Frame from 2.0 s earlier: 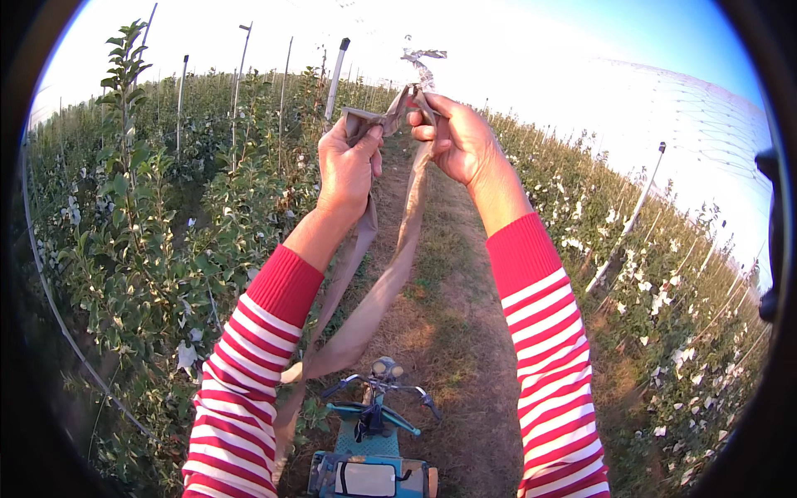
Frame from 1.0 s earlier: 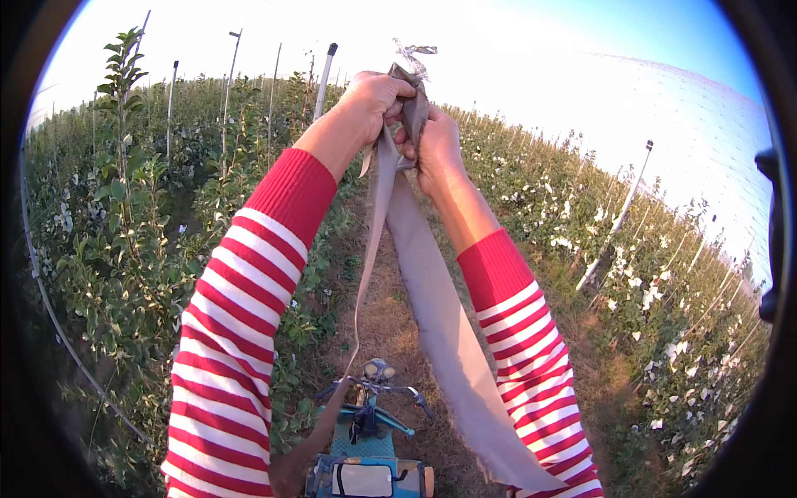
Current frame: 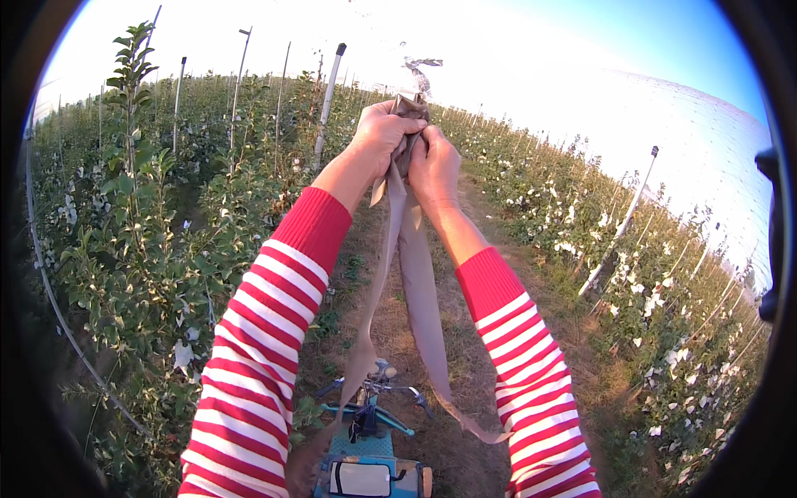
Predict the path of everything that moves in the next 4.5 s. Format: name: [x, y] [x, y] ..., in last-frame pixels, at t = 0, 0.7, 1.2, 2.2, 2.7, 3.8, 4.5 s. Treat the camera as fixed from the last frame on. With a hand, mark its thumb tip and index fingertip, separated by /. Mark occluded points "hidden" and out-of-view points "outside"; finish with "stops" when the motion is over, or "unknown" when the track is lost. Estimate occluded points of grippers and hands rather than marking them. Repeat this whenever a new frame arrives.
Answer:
short beige cloth strip: [421, 293] [378, 282] [392, 241] [349, 312] [339, 276] [294, 208] [269, 235]
long beige cloth strip: [364, 339] [336, 345] [323, 344] [368, 376] [364, 345] [341, 281] [316, 322]
white orchard netting with cloth ties: [418, 77] [411, 99] [410, 85] [407, 96] [403, 95] [420, 66] [435, 56]
left hand: [424, 115]/[420, 112] [403, 146]/[413, 139] [408, 127]/[404, 120] [391, 131]/[391, 132] [360, 125]/[363, 131] [393, 84]/[405, 96] [420, 86]/[420, 86]
right hand: [419, 136]/[416, 140] [407, 162]/[405, 158] [407, 130]/[407, 130] [406, 123]/[403, 124] [392, 136]/[388, 125] [410, 120]/[406, 121] [434, 71]/[432, 77]

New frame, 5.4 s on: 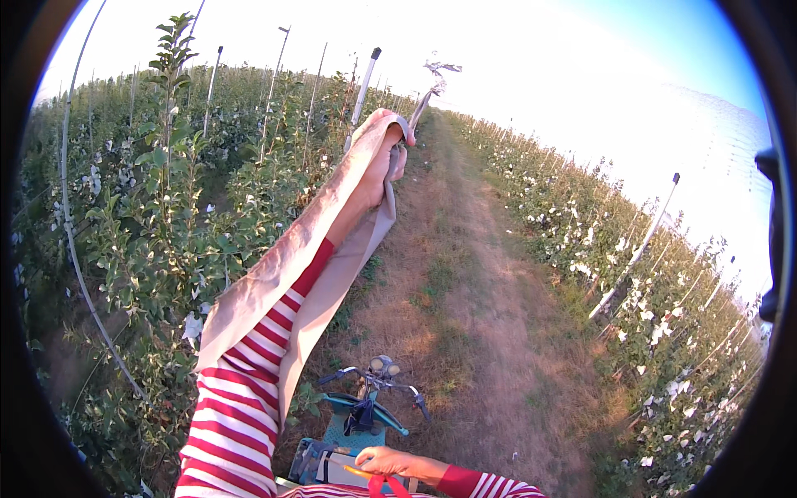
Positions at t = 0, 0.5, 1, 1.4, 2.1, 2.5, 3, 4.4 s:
short beige cloth strip: [303, 234] [300, 234] [286, 250] [264, 242] [280, 292] [301, 333] [381, 362] [482, 374]
long beige cloth strip: [321, 305] [312, 290] [299, 305] [299, 320] [276, 375] [291, 419] [172, 480] [399, 160]
red and yellow handled scissors: [361, 472] [434, 233] [393, 172] [393, 177] [384, 383] [371, 483] [371, 483] hidden
white orchard netting with cloth ties: [437, 78] [436, 99] [415, 111] [435, 65] outside hidden hidden hidden
left hand: [403, 127]/[401, 130] [389, 150]/[386, 154] [368, 164]/[367, 171] [371, 178]/[372, 193] [366, 235]/[363, 230] [389, 289]/[391, 281] [376, 298]/[373, 291] outside
right hand: [360, 467]/[354, 463] [430, 260]/[423, 236] [396, 170]/[408, 197] [391, 179]/[405, 203] [378, 373]/[380, 366] [407, 284]/[389, 300] [426, 320]/[426, 318] [505, 279]/[496, 276]

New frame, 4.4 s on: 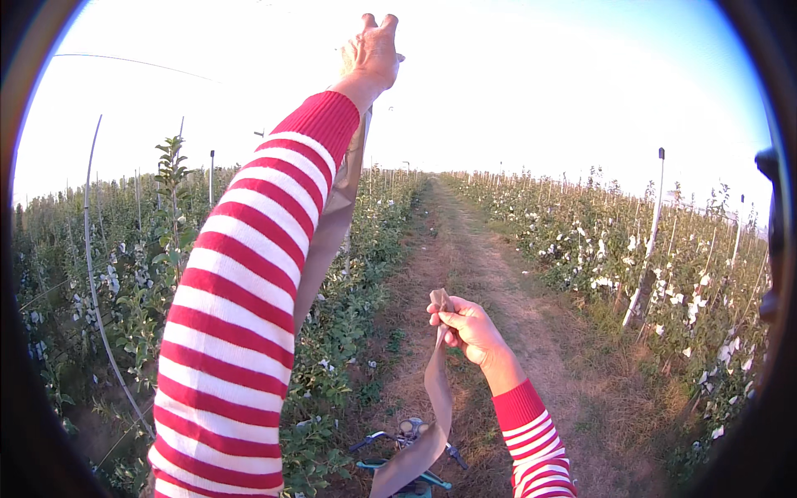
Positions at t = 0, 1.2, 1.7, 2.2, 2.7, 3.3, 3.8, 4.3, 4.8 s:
short beige cloth strip: [440, 398] [359, 390] [374, 318] [232, 161] [251, 221] [331, 178] [416, 240] [426, 220] [356, 246]
long beige cloth strip: [326, 237] [305, 190] [228, 219] [222, 254] [222, 286] [269, 279] [275, 291] [269, 308] [246, 297]
white orchard netting with cloth ties: hidden [365, 74] [352, 92] [344, 112] [339, 116] [347, 108] [344, 110] [345, 109] [339, 113]
left hand: [396, 49]/[390, 30] [371, 19]/[369, 21] [321, 66]/[313, 66] [309, 104]/[308, 108] [311, 105]/[319, 104] [331, 130]/[336, 133] [338, 135]/[342, 138] [337, 133]/[340, 136] [314, 126]/[320, 125]
right hand: [441, 312]/[432, 310] [446, 320]/[436, 323] [428, 221]/[424, 220] [344, 126]/[347, 125] [330, 125]/[330, 121] [361, 142]/[368, 134] [380, 142]/[375, 136] [372, 148]/[367, 141] [333, 134]/[335, 130]

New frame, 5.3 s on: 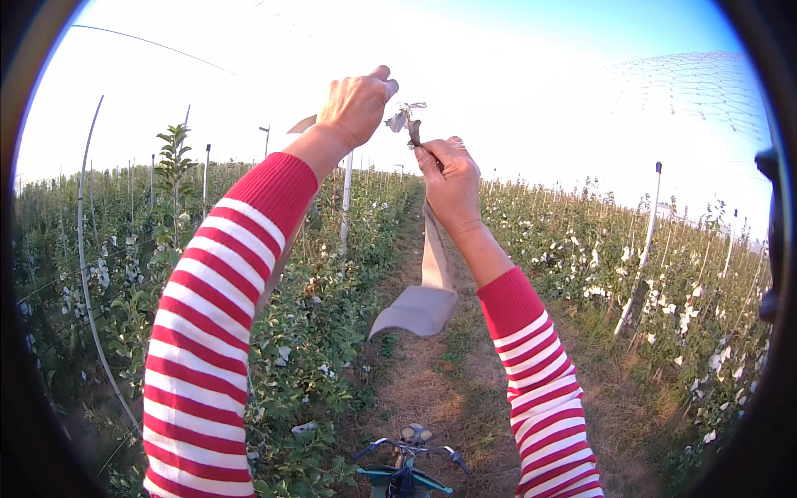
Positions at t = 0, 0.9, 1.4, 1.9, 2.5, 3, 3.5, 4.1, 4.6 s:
short beige cloth strip: [433, 261] [388, 188] [485, 225] [474, 209] [512, 217] [475, 256] [462, 279] [471, 287] [438, 303]
long beige cloth strip: [274, 276] [284, 309] [323, 297] [323, 299] [342, 320] [341, 334] [350, 351] [351, 360] [353, 340]
white orchard netting with cloth ties: [405, 116] [418, 129] [404, 138] [402, 138] [396, 149] [396, 151] [398, 157] [399, 150] [395, 156]
left hand: [379, 93]/[382, 98] [402, 134]/[411, 126] [394, 162]/[389, 160] [392, 159]/[384, 159] [392, 173]/[396, 175] [398, 176]/[390, 178] [399, 180]/[396, 182] [397, 206]/[394, 206] [397, 209]/[399, 213]
right hand: [418, 153]/[420, 152] [411, 140]/[408, 142] [399, 161]/[397, 164] [406, 155]/[404, 155] [403, 170]/[402, 178] [404, 177]/[405, 172] [409, 180]/[409, 176] [424, 180]/[427, 178] [402, 196]/[391, 197]

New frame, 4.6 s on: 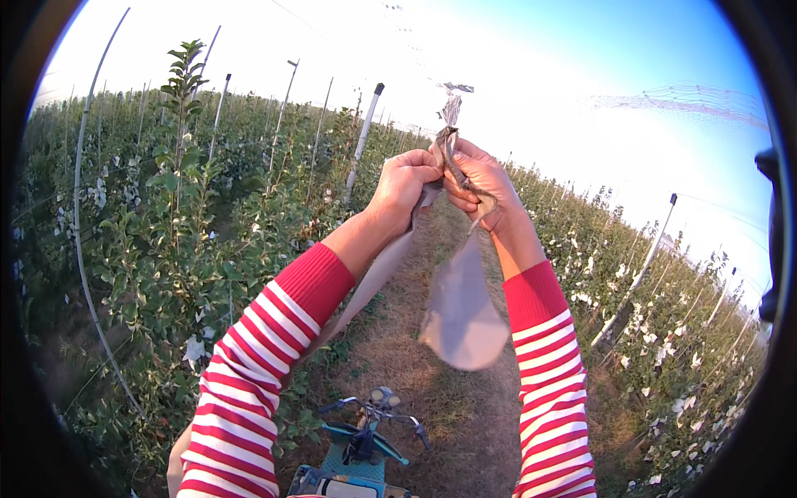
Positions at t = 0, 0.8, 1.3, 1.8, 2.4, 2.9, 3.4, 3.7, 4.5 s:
short beige cloth strip: [463, 274] [486, 276] [473, 288] [451, 293] [367, 276] [382, 280] [323, 244] [329, 240] [304, 275]
long beige cloth strip: [361, 296] [362, 305] [368, 336] [357, 341] [306, 398] [316, 425] [337, 330] [334, 332] [227, 432]
white orchard netting with cloth ties: [452, 105] [454, 104] [455, 106] [449, 106] [453, 106] [446, 114] [441, 114] [447, 106] [465, 92]
left hand: [440, 162]/[442, 167] [452, 140]/[449, 139] [446, 149]/[448, 145] [437, 163]/[445, 155] [441, 164]/[434, 153] [412, 148]/[409, 151] [418, 162]/[420, 156] [415, 151]/[419, 148] [432, 136]/[425, 145]
right hand: [451, 148]/[439, 147] [450, 151]/[449, 151] [454, 161]/[448, 165] [448, 167]/[447, 170] [450, 150]/[444, 154] [432, 144]/[430, 147] [417, 166]/[411, 162] [438, 161]/[435, 153] [449, 112]/[452, 109]

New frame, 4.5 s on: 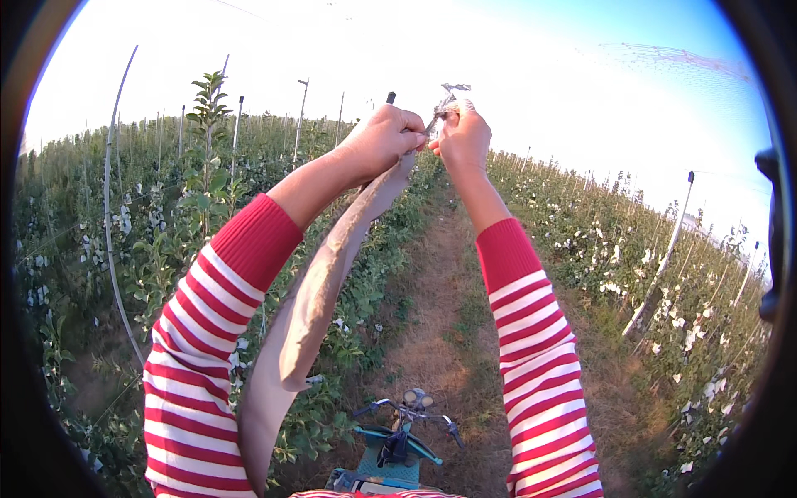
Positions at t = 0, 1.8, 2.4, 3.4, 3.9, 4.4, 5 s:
short beige cloth strip: [330, 268] [368, 284] [374, 287] [393, 294] [422, 288] [334, 292] [340, 362]
long beige cloth strip: [264, 405] [315, 354] [322, 360] [317, 353] [316, 350] [293, 374] [276, 447]
red and yellow handled scissors: hidden [435, 275] [408, 198] [411, 189] [411, 185] [404, 260] [384, 485]
white orchard netting with cloth ties: [450, 100] [433, 115] [429, 120] [428, 119] [431, 121] outside hidden
left hand: [424, 141]/[420, 149] [393, 162]/[396, 173] [397, 173]/[394, 189] [398, 174]/[393, 183] [402, 175]/[397, 174] [356, 183]/[356, 188] [404, 276]/[400, 276]
right hand: [440, 118]/[443, 115] [442, 317]/[421, 277] [412, 217]/[413, 210] [410, 200]/[424, 199] [414, 193]/[427, 205] [404, 276]/[417, 278] [407, 369]/[404, 363]

